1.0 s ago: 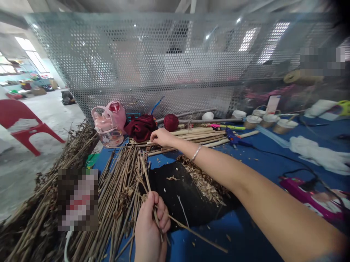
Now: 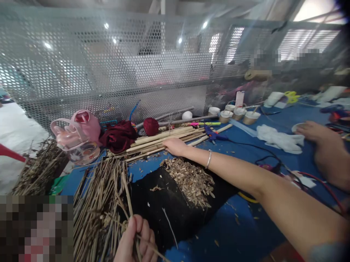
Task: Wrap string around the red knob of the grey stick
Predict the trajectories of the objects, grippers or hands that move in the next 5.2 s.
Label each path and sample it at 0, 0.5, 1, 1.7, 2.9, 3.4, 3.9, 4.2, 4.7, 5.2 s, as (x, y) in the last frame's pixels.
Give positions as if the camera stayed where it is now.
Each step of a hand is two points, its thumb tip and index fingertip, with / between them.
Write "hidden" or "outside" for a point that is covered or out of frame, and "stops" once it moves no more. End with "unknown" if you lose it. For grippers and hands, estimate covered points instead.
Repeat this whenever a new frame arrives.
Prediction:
forked dry twig: (134, 234) (135, 230) (142, 219) (131, 203) hidden hidden hidden hidden hidden hidden
right hand: (166, 149)/(164, 149) (159, 163)/(154, 164) (180, 157)/(176, 157) (192, 157)/(187, 153) (197, 157)/(190, 156) (199, 163)/(190, 159) (197, 167)/(185, 160) (200, 158)/(191, 153) (200, 160)/(192, 156) (202, 165)/(194, 160)

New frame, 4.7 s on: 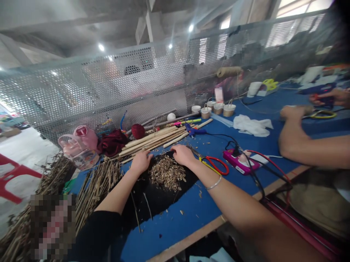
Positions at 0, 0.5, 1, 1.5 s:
left hand: (154, 155)/(153, 155) (157, 156)/(155, 153) (161, 151)/(160, 148) (160, 154)/(159, 153)

